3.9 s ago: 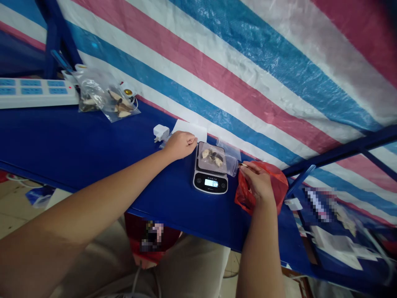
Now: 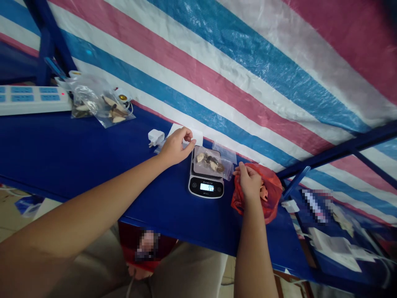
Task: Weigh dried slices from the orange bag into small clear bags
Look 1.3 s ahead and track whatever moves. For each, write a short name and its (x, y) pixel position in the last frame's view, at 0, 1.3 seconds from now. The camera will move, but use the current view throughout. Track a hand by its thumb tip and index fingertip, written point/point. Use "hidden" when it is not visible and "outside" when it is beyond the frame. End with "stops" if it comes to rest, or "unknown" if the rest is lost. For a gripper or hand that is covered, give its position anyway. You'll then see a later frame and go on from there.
small clear bag of dried slices: (213, 164) (220, 136)
left hand: (193, 141)/(191, 140) (231, 134)/(228, 106)

